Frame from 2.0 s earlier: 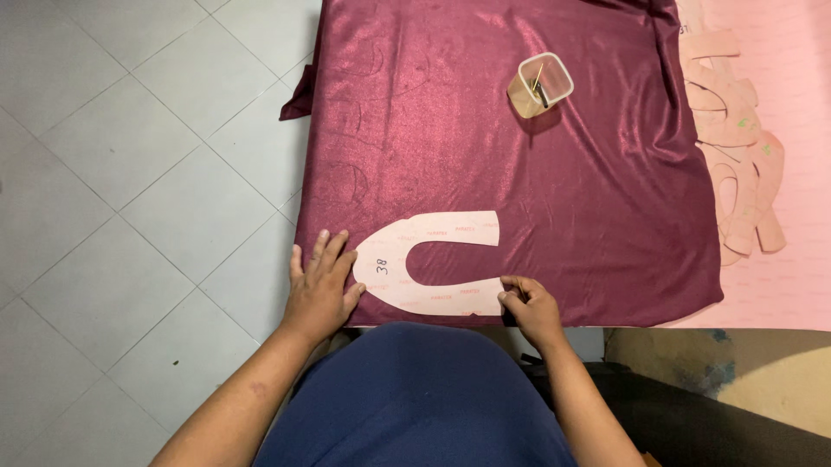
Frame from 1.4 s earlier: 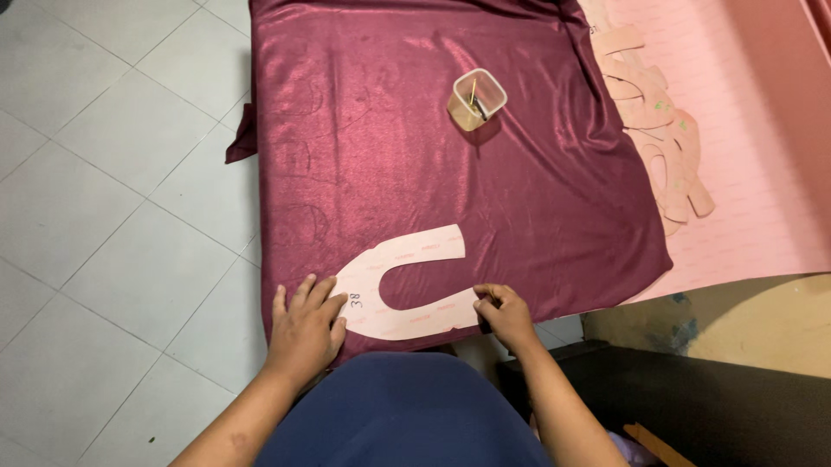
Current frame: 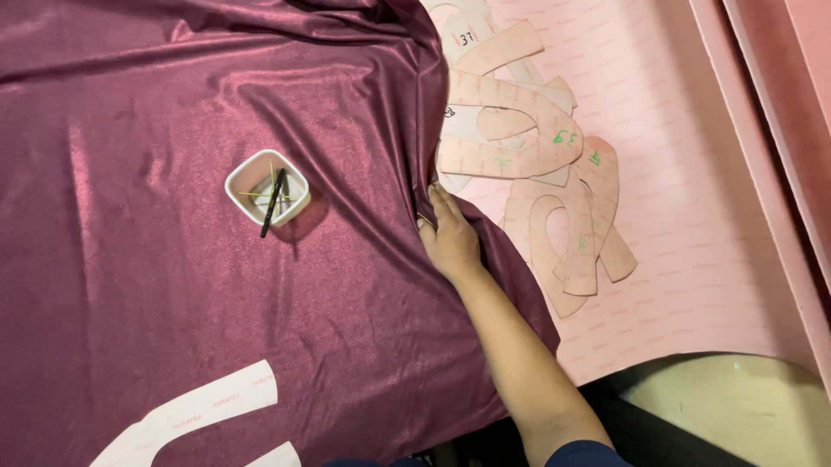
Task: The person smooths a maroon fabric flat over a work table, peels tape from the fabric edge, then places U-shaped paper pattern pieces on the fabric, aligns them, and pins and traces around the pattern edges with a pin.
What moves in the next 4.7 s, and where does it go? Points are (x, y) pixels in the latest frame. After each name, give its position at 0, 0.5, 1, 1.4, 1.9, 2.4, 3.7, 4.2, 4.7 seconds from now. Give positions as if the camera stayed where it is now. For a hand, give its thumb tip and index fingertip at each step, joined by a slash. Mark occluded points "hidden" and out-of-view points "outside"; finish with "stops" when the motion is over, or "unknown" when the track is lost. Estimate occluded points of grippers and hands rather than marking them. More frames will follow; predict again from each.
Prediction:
white U-shaped pattern marked 38: (138, 444) (137, 442) (137, 441) (132, 450) (146, 463) outside (156, 457) stops
pink U-shaped pattern marked 38: (551, 185) (551, 185) (555, 173) (559, 185) (586, 200) (327, 332) (333, 339) (327, 343) (328, 345)
maroon satin fabric: (247, 246) (255, 264) stops
pink U-shaped pattern marked 39: (552, 132) (552, 133) (512, 83) stops
off-white U-shaped pattern piece: (465, 125) (465, 125) (491, 154) stops
right hand: (419, 214)/(430, 177) (538, 152)/(585, 149) (522, 185)/(555, 162) (573, 262)/(609, 263) (474, 284)/(488, 272) (283, 406)/(285, 410) (343, 329)/(365, 311) (342, 335)/(353, 318) (341, 340)/(356, 323)

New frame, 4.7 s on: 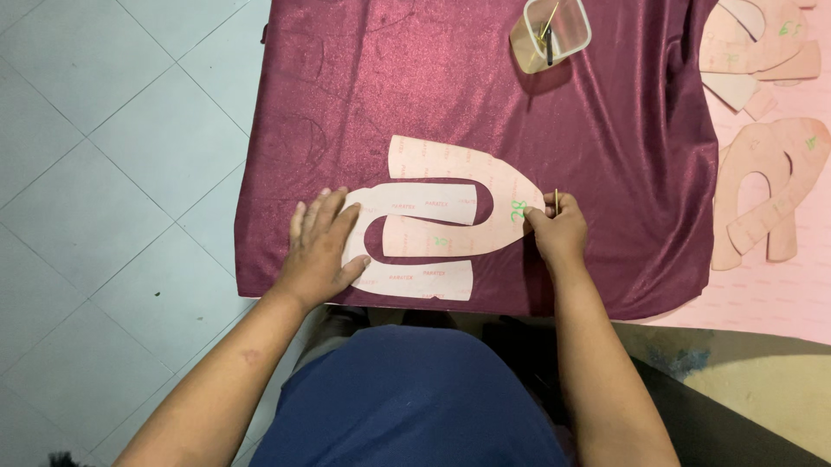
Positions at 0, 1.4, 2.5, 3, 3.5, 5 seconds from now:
left hand: (367, 263)/(354, 206) (341, 277)/(315, 209) (339, 273)/(313, 207) (338, 272)/(313, 207) (337, 273)/(313, 207) (380, 264)/(375, 235)
right hand: (526, 206)/(542, 198) (472, 276)/(469, 279) (502, 226)/(541, 204) (502, 231)/(542, 211) (505, 231)/(541, 207) (533, 225)/(536, 217)

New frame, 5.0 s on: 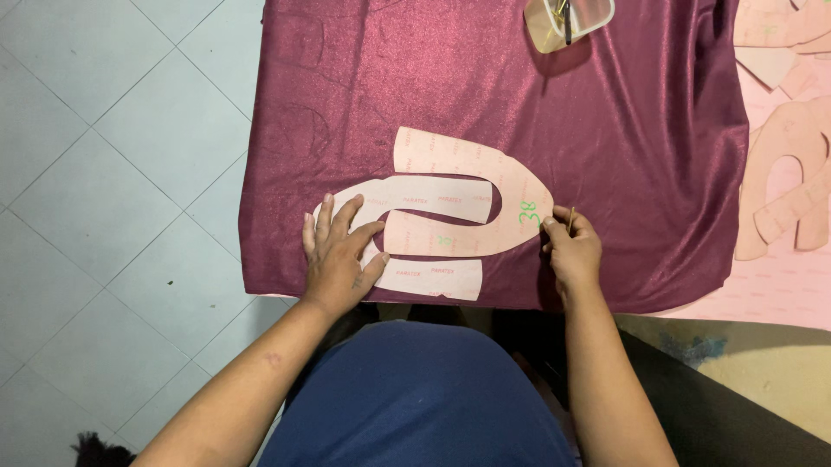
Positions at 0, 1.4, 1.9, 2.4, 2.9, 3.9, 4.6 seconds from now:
left hand: (387, 258)/(382, 228) (336, 256)/(322, 216) (329, 268)/(326, 224) (327, 268)/(324, 222) (326, 266)/(322, 222) (333, 265)/(324, 225) (335, 264)/(325, 224)
right hand: (546, 214)/(550, 205) (486, 280)/(495, 259) (479, 303)/(487, 260) (480, 297)/(487, 257) (482, 292)/(491, 258) (485, 294)/(488, 270) (481, 295)/(488, 271)

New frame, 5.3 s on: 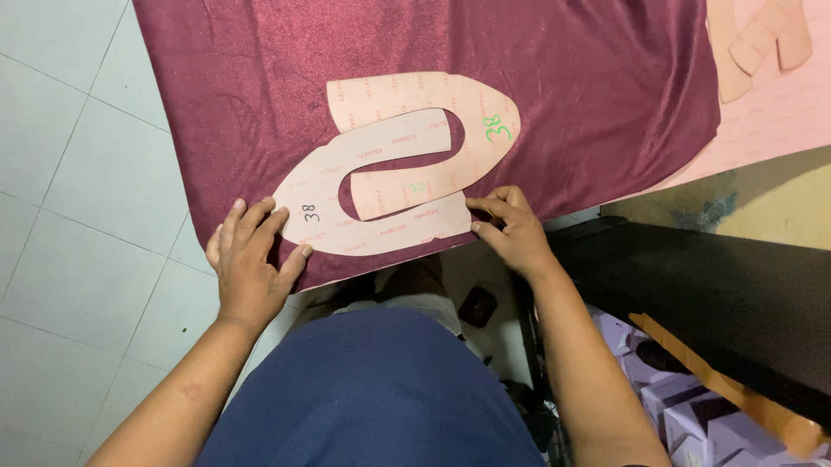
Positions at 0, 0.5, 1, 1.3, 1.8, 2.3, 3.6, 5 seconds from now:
left hand: (309, 250)/(285, 215) (309, 251)/(285, 215) (310, 248)/(286, 214) (308, 246)/(297, 216) (344, 232)/(346, 188) (369, 223)/(348, 187) stops
right hand: (475, 228)/(470, 203) (474, 229)/(471, 204) (475, 227)/(471, 202) (475, 224)/(473, 202) (500, 129)/(515, 112) (495, 119)/(515, 97) (520, 112)/(512, 116) (510, 124)/(511, 116)

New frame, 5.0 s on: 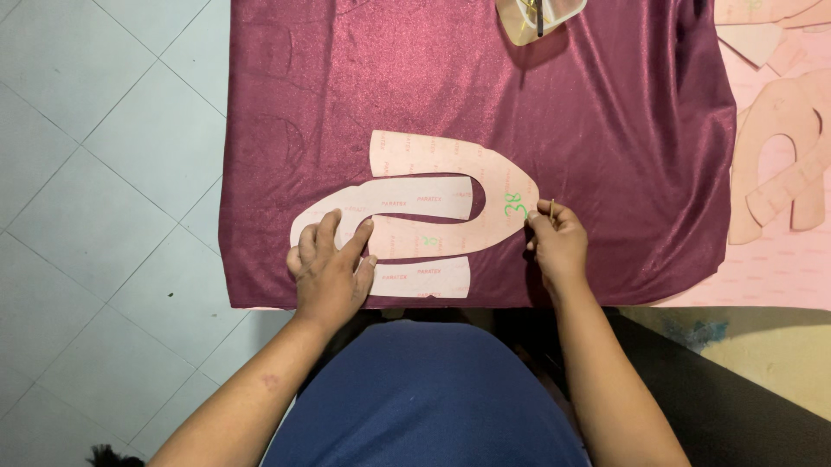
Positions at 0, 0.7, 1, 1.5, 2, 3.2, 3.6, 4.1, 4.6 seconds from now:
left hand: (373, 262)/(370, 226) (321, 278)/(304, 231) (321, 276)/(304, 230) (320, 276)/(305, 231) (321, 277)/(305, 231) (321, 276)/(309, 233) (318, 274)/(309, 234) (371, 263)/(364, 222) (371, 263)/(369, 229)
right hand: (531, 209)/(534, 200) (469, 282)/(476, 262) (467, 284)/(473, 265) (467, 286)/(471, 268) (470, 277)/(469, 286) (470, 279)/(468, 285) (471, 278)/(470, 284) (519, 207)/(540, 189) (524, 203)/(537, 192)

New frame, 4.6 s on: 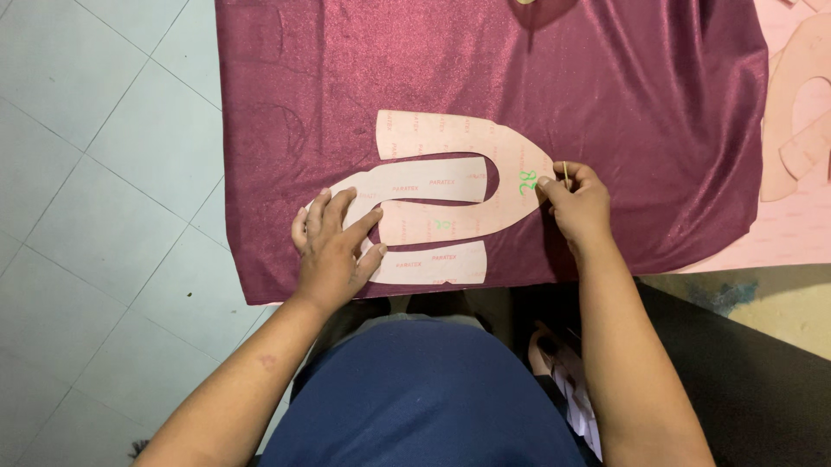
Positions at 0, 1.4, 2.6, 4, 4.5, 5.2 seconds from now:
left hand: (383, 250)/(379, 215) (389, 251)/(381, 213) (353, 279)/(332, 215) (354, 276)/(336, 217) (385, 263)/(373, 221) (363, 268)/(334, 206)
right hand: (539, 176)/(552, 162) (539, 178)/(552, 164) (484, 288)/(490, 246) (483, 285)/(485, 250) (495, 257)/(500, 236) (491, 257)/(494, 256)

